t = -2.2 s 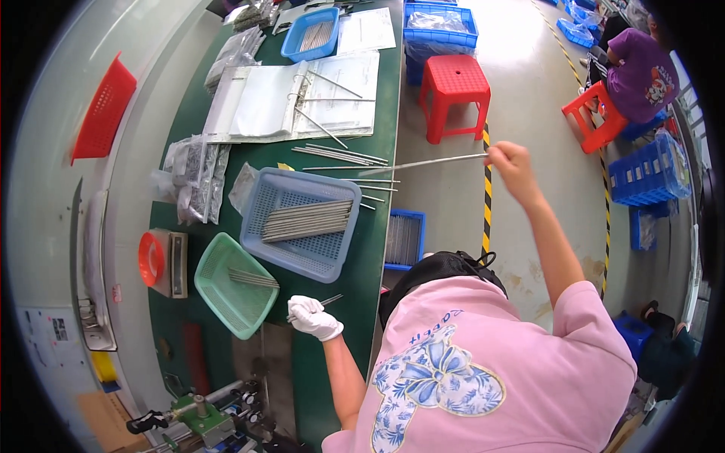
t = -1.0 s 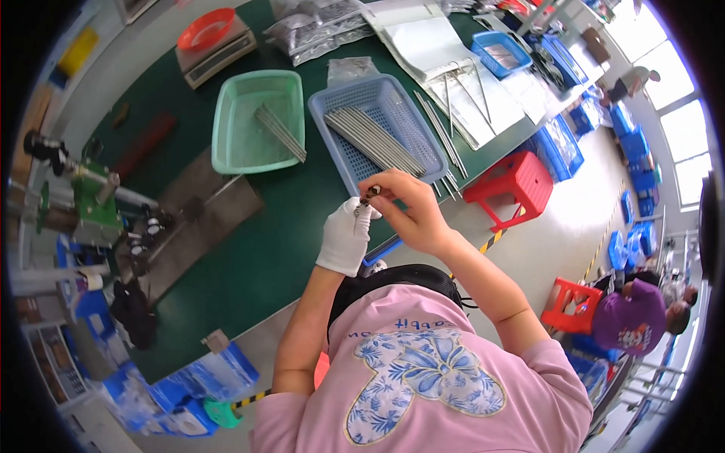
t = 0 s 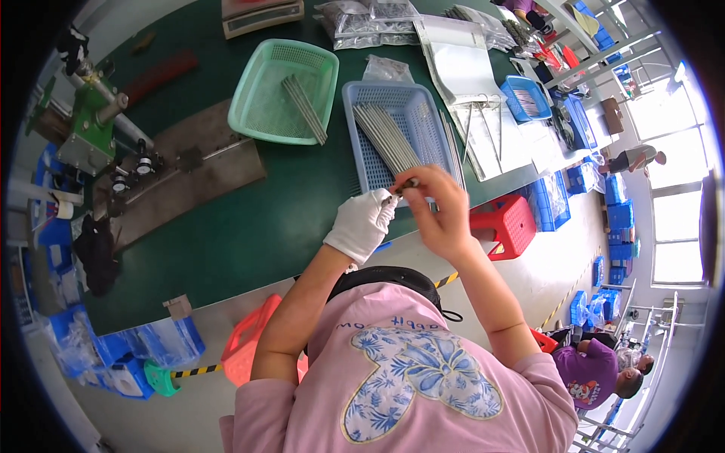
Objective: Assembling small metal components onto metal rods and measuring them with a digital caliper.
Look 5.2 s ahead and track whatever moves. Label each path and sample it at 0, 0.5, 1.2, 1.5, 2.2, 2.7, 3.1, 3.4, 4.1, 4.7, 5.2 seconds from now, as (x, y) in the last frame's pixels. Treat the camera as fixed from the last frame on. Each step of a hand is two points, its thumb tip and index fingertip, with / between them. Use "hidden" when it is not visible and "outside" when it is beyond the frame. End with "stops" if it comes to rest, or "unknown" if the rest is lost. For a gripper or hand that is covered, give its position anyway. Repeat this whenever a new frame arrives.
brass pin gauge holder: (408, 185) (403, 186) (399, 191) hidden hidden hidden (487, 247) (505, 263) (494, 264) (487, 271) (498, 269)
thin metal rod: (391, 197) (384, 204) (384, 203) (383, 210) (493, 221) (435, 181) hidden hidden hidden hidden hidden
thin metal rod: hidden hidden hidden hidden hidden hidden (433, 251) (453, 262) (427, 260) (417, 266) (427, 267)
left hand: (394, 202)/(388, 205) (393, 201)/(386, 210) (392, 204)/(385, 205) (391, 213)/(386, 215) (329, 196)/(326, 204) (354, 220)/(360, 209) (439, 249)/(438, 243) (460, 267)/(462, 254) (447, 264)/(451, 252) (439, 269)/(443, 260) (446, 274)/(451, 264)
right hand: (411, 190)/(404, 178) (406, 190)/(400, 176) (402, 197)/(394, 187) (394, 208)/(402, 213) (503, 255)/(495, 256) (452, 206)/(448, 213) (496, 248)/(487, 231) (509, 268)/(502, 252) (494, 268)/(490, 255) (484, 275)/(484, 264) (500, 271)/(495, 258)

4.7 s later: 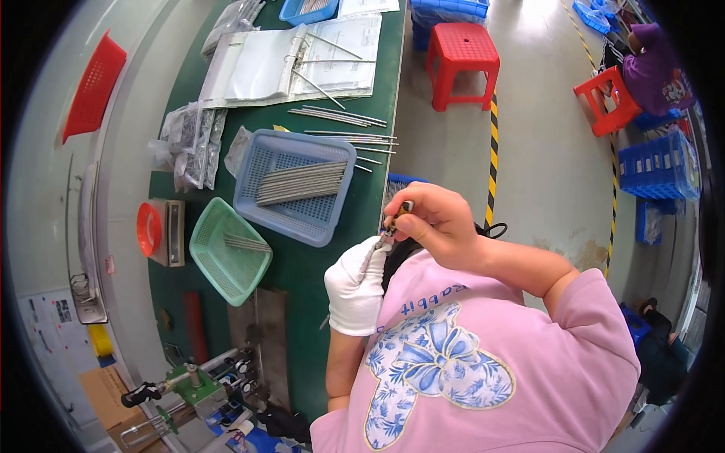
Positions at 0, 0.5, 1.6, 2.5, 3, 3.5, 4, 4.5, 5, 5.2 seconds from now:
brass pin gauge holder: (401, 213) (391, 213) (381, 231) (390, 231) (395, 230) hidden hidden hidden hidden hidden
small dark metal pin: hidden hidden hidden hidden (355, 228) (341, 302) (376, 278) (419, 246) (518, 188) (547, 169)
thin metal rod: (360, 274) (354, 278) (355, 283) (334, 305) (337, 280) (323, 336) (297, 354) (314, 329) (386, 285) (436, 248)
left hand: (382, 249)/(379, 237) (378, 258)/(375, 243) (376, 257)/(374, 245) (349, 273)/(350, 266) (353, 262)/(358, 252) (344, 315)/(343, 302) (323, 326)/(320, 318) (347, 297)/(343, 290) (400, 266)/(401, 266) (456, 228)/(460, 227)
right hand: (400, 222)/(390, 213) (396, 212)/(382, 206) (387, 229)/(378, 221) (449, 174)/(438, 162) (393, 207)/(387, 213) (342, 293)/(356, 299) (348, 312)/(362, 318) (420, 249)/(423, 265) (429, 261)/(426, 273) (504, 208)/(503, 223)

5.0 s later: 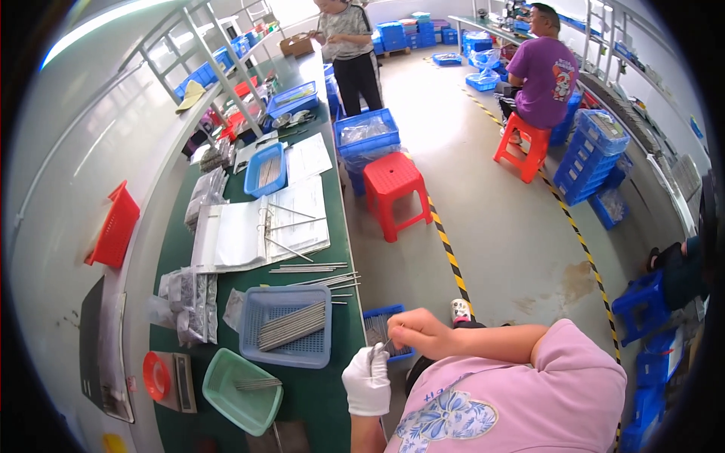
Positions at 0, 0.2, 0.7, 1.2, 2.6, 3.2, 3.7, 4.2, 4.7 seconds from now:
digital caliper: hidden hidden hidden (276, 139) (276, 139) (270, 146) (276, 133) (289, 153) (295, 151)
small dark metal pin: (429, 257) (447, 235) (478, 190) hidden hidden hidden hidden hidden (336, 216)
thin metal rod: (375, 368) (398, 325) (460, 217) (416, 194) (301, 196) (311, 201) (312, 202) (359, 240) (354, 219)
left hand: (380, 351)/(381, 351) (407, 306)/(410, 304) (463, 212)/(464, 206) (425, 188)/(422, 185) (293, 200)/(293, 200) (303, 204)/(303, 208) (302, 202)/(303, 202) (332, 244)/(335, 248) (339, 215)/(341, 218)
right hand: (392, 331)/(396, 343) (428, 275)/(435, 286) (481, 181)/(485, 189) (424, 178)/(429, 191) (294, 157)/(299, 156) (273, 152)/(273, 148) (276, 144)/(281, 147) (298, 168)/(287, 171) (309, 156)/(294, 155)

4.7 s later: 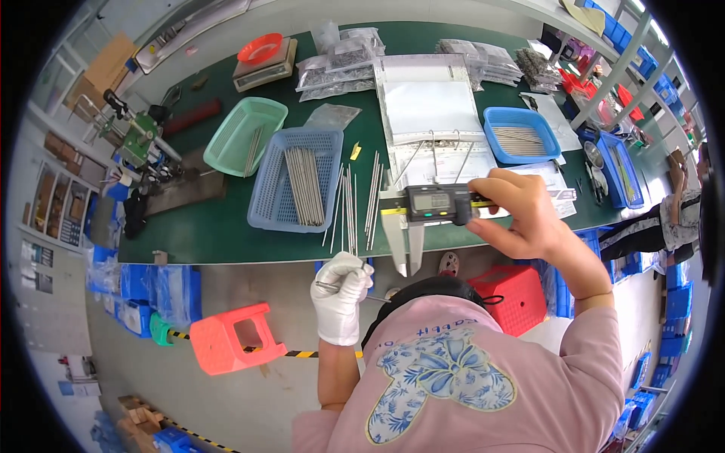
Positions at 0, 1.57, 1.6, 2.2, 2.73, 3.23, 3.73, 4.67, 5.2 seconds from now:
digital caliper: (464, 203) (452, 227) (450, 227) (459, 213) (458, 233) (488, 213) (561, 184) (563, 159) hidden
small dark metal pin: (365, 265) (362, 248) (361, 248) hidden hidden hidden hidden hidden (328, 356)
thin metal rod: (351, 292) (366, 277) (366, 276) (376, 270) (399, 278) (427, 257) (460, 214) (437, 220) (330, 376)
left hand: (363, 271)/(363, 271) (353, 244)/(352, 243) (355, 244)/(353, 243) (359, 238)/(367, 248) (359, 239)/(363, 230) (393, 223)/(402, 203) (436, 162)/(440, 158) (408, 191)/(409, 188) (304, 346)/(306, 342)
right hand: (472, 225)/(474, 195) (454, 248)/(461, 223) (453, 248)/(460, 224) (455, 235)/(461, 213) (453, 254)/(462, 228) (469, 236)/(495, 220) (544, 184)/(547, 197) (557, 151)/(560, 153) (334, 357)/(326, 350)

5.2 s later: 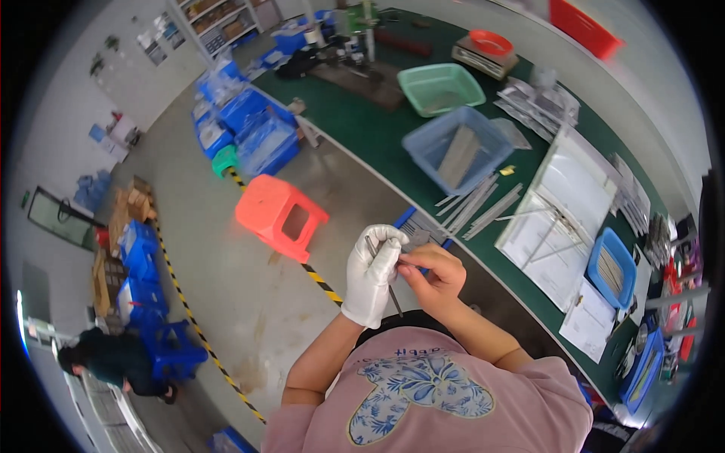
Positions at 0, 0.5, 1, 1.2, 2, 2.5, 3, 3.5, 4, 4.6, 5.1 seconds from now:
small dark metal pin: (400, 262) (312, 200) (420, 151) (410, 127) (399, 109) (394, 114) (394, 114) (413, 119) (382, 115) (393, 114) (393, 111)
thin metal rod: (385, 277) (307, 219) (382, 135) (396, 135) (402, 138) (399, 142) (399, 149) (389, 128) (382, 167) (397, 147) (399, 150)
left hand: (394, 238)/(398, 237) (309, 188)/(310, 185) (387, 122)/(389, 126) (402, 129)/(405, 132) (405, 136)/(407, 133) (401, 140)/(404, 135) (400, 145)/(401, 142) (389, 115)/(392, 116) (390, 154)/(392, 164) (400, 144)/(399, 147) (402, 146)/(401, 147)
right hand: (399, 269)/(403, 256) (320, 208)/(319, 198) (427, 155)/(427, 151) (419, 134)/(419, 127) (403, 114)/(403, 108) (399, 118)/(400, 111) (399, 120)/(398, 113) (415, 120)/(416, 119) (377, 123)/(378, 120) (400, 118)/(400, 113) (399, 116)/(399, 108)

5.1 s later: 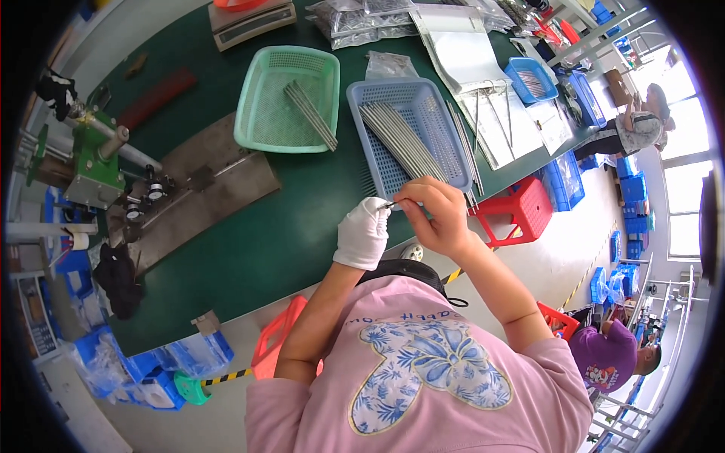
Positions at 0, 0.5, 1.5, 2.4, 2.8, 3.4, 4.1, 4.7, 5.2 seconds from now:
small dark metal pin: (390, 205) (385, 203) (506, 270) (400, 208) (380, 207) (377, 211) stops
thin metal rod: (377, 211) (376, 208) (295, 130) (308, 115) stops
small bundle of metal rods: (310, 116) (310, 116) (306, 118) (360, 207) (372, 218) (376, 221) stops
left hand: (386, 207)/(383, 208) (384, 206)/(383, 205) (308, 137)/(311, 126) (369, 198)/(363, 205) (384, 211)/(377, 208) (387, 214)/(380, 210) (386, 214)/(379, 211) (387, 216)/(380, 211) (385, 220)/(382, 211)
right hand: (403, 200)/(401, 195) (404, 206)/(394, 199) (512, 274)/(512, 273) (409, 212)/(408, 205) (394, 205)/(392, 200) (394, 218)/(386, 208) (399, 213)/(394, 208) (396, 216)/(391, 211) (393, 222)/(390, 217)

